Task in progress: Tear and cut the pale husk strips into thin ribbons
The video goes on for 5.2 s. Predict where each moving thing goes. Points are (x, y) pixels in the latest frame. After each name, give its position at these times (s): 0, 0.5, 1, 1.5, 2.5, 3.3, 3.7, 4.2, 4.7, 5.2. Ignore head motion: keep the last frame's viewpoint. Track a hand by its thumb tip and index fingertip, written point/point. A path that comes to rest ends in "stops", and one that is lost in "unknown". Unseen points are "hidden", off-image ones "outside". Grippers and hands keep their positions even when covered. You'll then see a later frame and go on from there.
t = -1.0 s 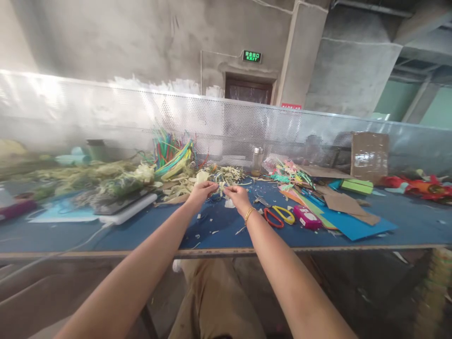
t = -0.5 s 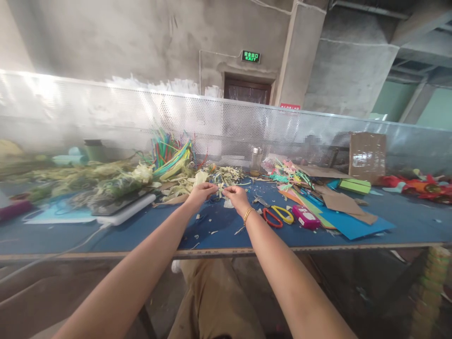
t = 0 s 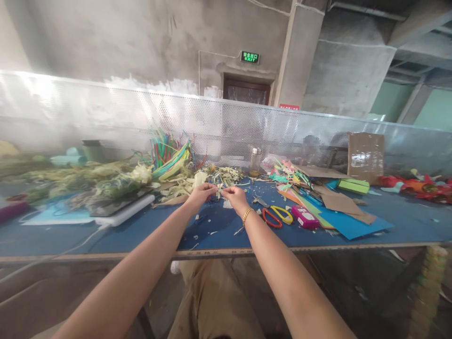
left hand: (220, 189)/(216, 191) (222, 192)/(216, 193) (221, 193)/(215, 195) (220, 190)/(215, 193) (222, 191)/(218, 192) (220, 192)/(217, 195) (220, 189)/(217, 191) (217, 184)/(217, 187) (215, 183)/(215, 194) (211, 182)/(211, 189)
right hand: (221, 192)/(222, 193) (219, 193)/(221, 193) (219, 194)/(221, 194) (220, 192)/(221, 191) (221, 192)/(222, 193) (223, 191)/(223, 190) (219, 193)/(221, 194) (222, 192)/(223, 194) (228, 189)/(225, 194) (225, 202)/(225, 204)

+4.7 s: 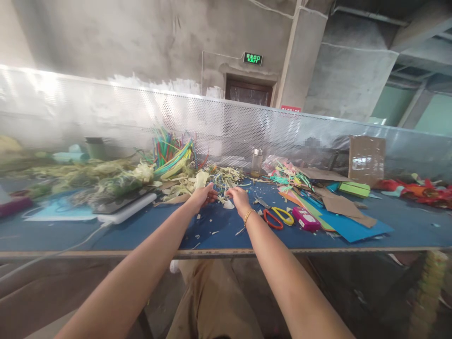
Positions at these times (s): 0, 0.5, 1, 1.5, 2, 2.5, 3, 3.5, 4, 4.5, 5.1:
wide pale husk: (202, 178) (202, 177) (201, 177) (201, 179) (198, 177) (196, 177) (197, 181) (200, 179) (202, 181) (208, 163) (222, 180)
left hand: (216, 183)/(217, 194) (213, 182)/(212, 189) (217, 196)/(218, 184) (222, 191)/(215, 194) (209, 178)/(208, 185) (206, 181)/(207, 185) (192, 186)/(192, 178) (205, 193)/(209, 190) (201, 184)/(199, 183) (202, 171)/(202, 168) (222, 186)/(217, 185)
right hand: (230, 189)/(227, 194) (226, 203)/(226, 204) (228, 193)/(227, 196) (218, 196)/(218, 194) (229, 190)/(228, 194) unknown

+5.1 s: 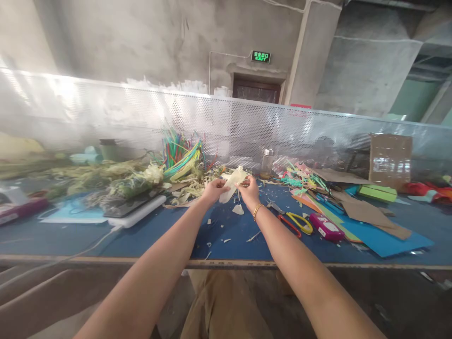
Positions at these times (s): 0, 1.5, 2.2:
wide pale husk: (233, 183) (216, 173) (243, 192)
left hand: (233, 189)/(228, 188) (216, 179)/(216, 182) (238, 197)/(229, 202)
right hand: (235, 183)/(242, 176) (228, 186)/(230, 187) (267, 175)/(258, 178)

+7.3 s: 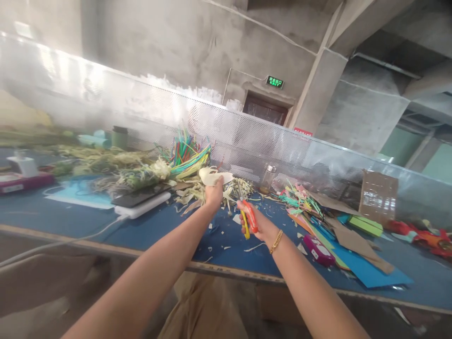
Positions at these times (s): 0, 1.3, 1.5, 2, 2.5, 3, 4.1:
red and yellow scissors: (247, 217) (249, 215) (264, 216) (278, 231) stops
wide pale husk: (214, 176) (223, 180) (224, 181) (245, 188) (256, 206) (241, 184) (243, 194)
right hand: (237, 205)/(239, 209) (240, 199)/(243, 204) (256, 211)/(265, 210) (251, 202)/(249, 204) (278, 186)/(273, 193) (247, 193)/(247, 199) (240, 200)/(239, 200)

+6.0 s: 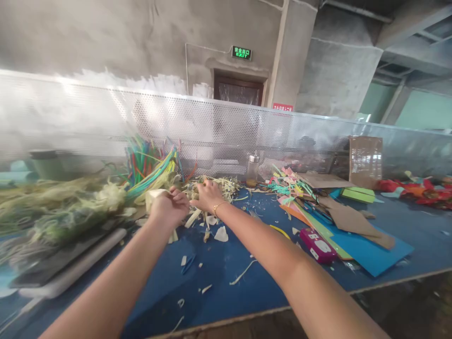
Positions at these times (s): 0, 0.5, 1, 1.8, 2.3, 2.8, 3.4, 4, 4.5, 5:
wide pale husk: (155, 198) (130, 213) stops
narrow pale husk ribbon: hidden hidden hidden (180, 180) (159, 181) (163, 179) (156, 183) (138, 181) (135, 182) (142, 184)
left hand: (175, 191)/(171, 190) (172, 190)/(181, 194) (195, 191)/(194, 195) (182, 190)/(186, 196) (163, 191)/(166, 193) (167, 190)/(170, 194) (163, 192)/(164, 191) (155, 192)/(154, 189) (154, 192)/(150, 189) (158, 193)/(156, 191)
right hand: (188, 203)/(197, 188) (229, 180)/(230, 179) (252, 180)/(253, 184) (218, 182)/(221, 187) (236, 183)/(235, 180) (225, 188)/(224, 180) (222, 173)/(224, 163) (213, 194)/(206, 192) (215, 187)/(214, 189) (199, 172)/(199, 172)

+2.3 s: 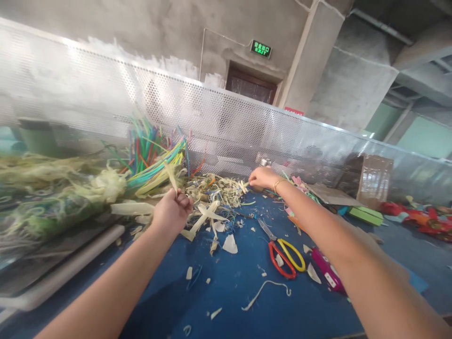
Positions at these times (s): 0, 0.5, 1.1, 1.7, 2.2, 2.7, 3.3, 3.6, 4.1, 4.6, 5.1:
narrow pale husk ribbon: (172, 177) (176, 176) (168, 180) (149, 174) (146, 176) (153, 179) hidden hidden hidden hidden hidden
knotted husk strands: hidden hidden hidden hidden hidden hidden (219, 156) (201, 176) (202, 180) (209, 179) (207, 185)
left hand: (175, 189)/(178, 193) (178, 188)/(183, 194) (174, 190)/(177, 190) (165, 189)/(165, 186) (165, 189)/(162, 186) (169, 190)/(168, 189) (201, 197)/(196, 195) (202, 191)/(190, 176) (191, 181)/(198, 180) (193, 185)/(186, 189) (205, 195)/(197, 192)
right hand: (250, 189)/(248, 185) (234, 190)/(232, 181) (233, 174)/(235, 164) (222, 196)/(214, 192) (227, 190)/(225, 192) (208, 169)/(208, 169) (235, 135)/(235, 135) (213, 162)/(213, 161) (226, 167)/(225, 165) (240, 163)/(240, 162) (221, 172)/(219, 172)

